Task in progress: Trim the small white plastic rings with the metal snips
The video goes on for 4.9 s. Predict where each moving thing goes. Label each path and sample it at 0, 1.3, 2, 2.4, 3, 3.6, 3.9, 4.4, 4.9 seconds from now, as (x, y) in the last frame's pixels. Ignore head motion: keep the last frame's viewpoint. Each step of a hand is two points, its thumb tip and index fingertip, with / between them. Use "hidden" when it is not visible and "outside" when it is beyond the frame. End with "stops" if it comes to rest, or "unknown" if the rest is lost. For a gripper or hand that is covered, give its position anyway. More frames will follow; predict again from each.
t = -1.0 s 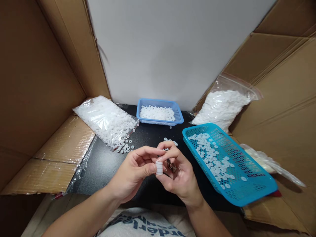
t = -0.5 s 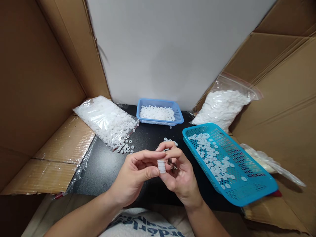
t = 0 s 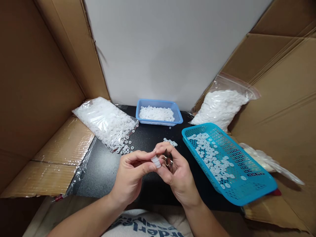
metal snips: (169, 161) (154, 165) (177, 163) (188, 162) (174, 164) (173, 165) (172, 163) (161, 153) (154, 120)
stack of white plastic rings: (157, 162) (146, 166) (147, 159) (150, 154) (156, 156) (157, 161) (158, 162) (152, 154) hidden
left hand: (161, 163)/(153, 154) (149, 170)/(150, 173) (149, 161)/(143, 159) (153, 153)/(149, 150) (158, 153)/(152, 150) (159, 157)/(159, 139) (160, 157)/(160, 140) (148, 150)/(147, 138) (116, 153)/(121, 155)
right hand: (153, 164)/(156, 155) (160, 169)/(153, 149) (167, 160)/(154, 144) (169, 156)/(168, 159) (154, 160)/(156, 146) (153, 166)/(156, 156) (151, 167)/(155, 160) (148, 152)/(151, 148) (146, 122)/(147, 122)

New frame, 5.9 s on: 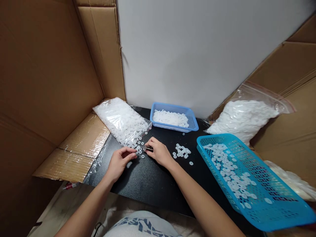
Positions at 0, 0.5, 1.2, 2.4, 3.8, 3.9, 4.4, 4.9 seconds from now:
metal snips: (149, 149) (150, 150) (148, 156) (181, 164) (189, 172) (189, 172) (191, 170) (190, 173)
stack of white plastic rings: hidden hidden hidden (171, 157) (178, 169) (177, 169) (179, 169) (175, 162)
left hand: (139, 153)/(136, 152) (140, 156)/(137, 155) (143, 158)/(141, 158) (174, 158)/(166, 152) (187, 164)/(185, 150) (186, 164)/(184, 150) (185, 162)/(184, 150) (184, 170)/(176, 151)
right hand: (145, 151)/(144, 149) (142, 150)/(143, 147) (143, 160)/(142, 157) (163, 167)/(168, 155) (167, 174)/(170, 160) (165, 174)/(169, 160) (168, 172)/(174, 163) (173, 171)/(175, 156)

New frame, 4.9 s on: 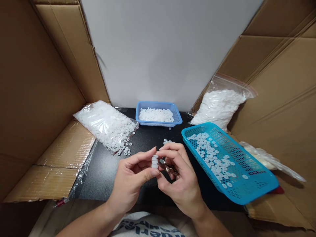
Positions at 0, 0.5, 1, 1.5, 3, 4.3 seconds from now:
metal snips: (170, 170) (164, 164) (161, 170) (161, 171) (172, 172) (187, 166)
stack of white plastic rings: (155, 162) (152, 166) (153, 170) (152, 171) (151, 172) (154, 169)
left hand: (161, 169)/(154, 150) (159, 176)/(155, 157) (162, 180)/(157, 159) (161, 182)/(156, 161) (159, 182)/(155, 167) (161, 182)/(155, 163)
right hand: (155, 170)/(155, 155) (173, 166)/(166, 151) (170, 169)/(156, 156) (169, 170)/(155, 158) (171, 171)/(153, 163) (167, 159)/(165, 162)

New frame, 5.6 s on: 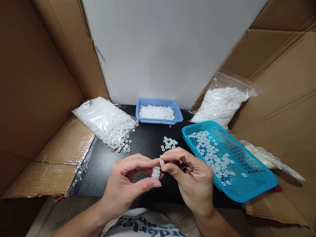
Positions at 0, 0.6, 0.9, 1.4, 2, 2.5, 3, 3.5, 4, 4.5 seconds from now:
metal snips: (185, 165) (188, 162) (187, 163) (183, 163) (169, 170) (169, 162) (170, 167) (169, 166) stops
stack of white plastic rings: (156, 173) (158, 175) (158, 174) (157, 172) (153, 163) (153, 161) (154, 164) stops
left hand: (163, 184)/(161, 164) (164, 186)/(163, 165) (165, 187)/(160, 165) (164, 183)/(160, 159) (156, 164)/(153, 157) (155, 156)/(150, 157) (155, 155)/(152, 160) (154, 155)/(153, 157) (155, 154)/(154, 154) (153, 157)/(155, 158)
right hand: (161, 163)/(161, 162) (164, 163)/(163, 162) (162, 164)/(161, 163) (160, 162)/(161, 166) (152, 166)/(152, 160) (149, 171)/(154, 156) (149, 172)/(153, 159) stops

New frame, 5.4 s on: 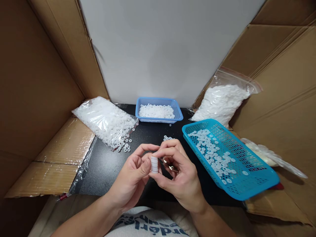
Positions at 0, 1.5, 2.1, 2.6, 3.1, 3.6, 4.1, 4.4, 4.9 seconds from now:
metal snips: (170, 167) (166, 165) (162, 157) (154, 163) (151, 162) (170, 166) (188, 170) (175, 174) (164, 167)
stack of white plastic rings: (155, 165) (154, 160) (146, 159) (146, 162) (146, 164) (146, 166) (145, 169) (146, 169) (147, 163)
left hand: (154, 157)/(157, 148) (153, 164)/(151, 155) (149, 162)/(146, 155) (150, 164)/(145, 158) (150, 164)/(145, 158) (149, 176)/(144, 152) (144, 179)/(142, 155) (147, 177)/(143, 158) (147, 158)/(145, 151)
right hand: (149, 171)/(152, 160) (153, 170)/(153, 154) (166, 163)/(159, 144) (163, 165)/(156, 152) (160, 165)/(153, 154) (171, 159)/(163, 146) (171, 160)/(170, 168) (148, 178)/(153, 152) (149, 165)/(146, 157)

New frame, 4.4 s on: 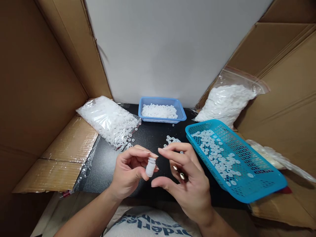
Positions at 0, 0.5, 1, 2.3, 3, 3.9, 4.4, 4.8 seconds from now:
metal snips: (180, 173) (168, 166) (168, 161) (161, 155) (158, 152) (153, 156) stops
stack of white plastic rings: (151, 167) (151, 161) (152, 162) (148, 159) (149, 157) (144, 155) stops
left hand: (152, 175)/(147, 156) (151, 157)/(149, 150) (153, 153)/(151, 150) (144, 146)/(148, 151) (145, 152)/(147, 154) (149, 155)/(144, 152) (150, 156)/(144, 155) (151, 158)/(146, 155)
right hand: (153, 176)/(157, 151) (153, 164)/(151, 155) (149, 167)/(151, 156) (143, 167)/(144, 154) (160, 157)/(147, 140) (161, 163)/(155, 145) (160, 161)/(153, 142) (159, 161)/(149, 149)

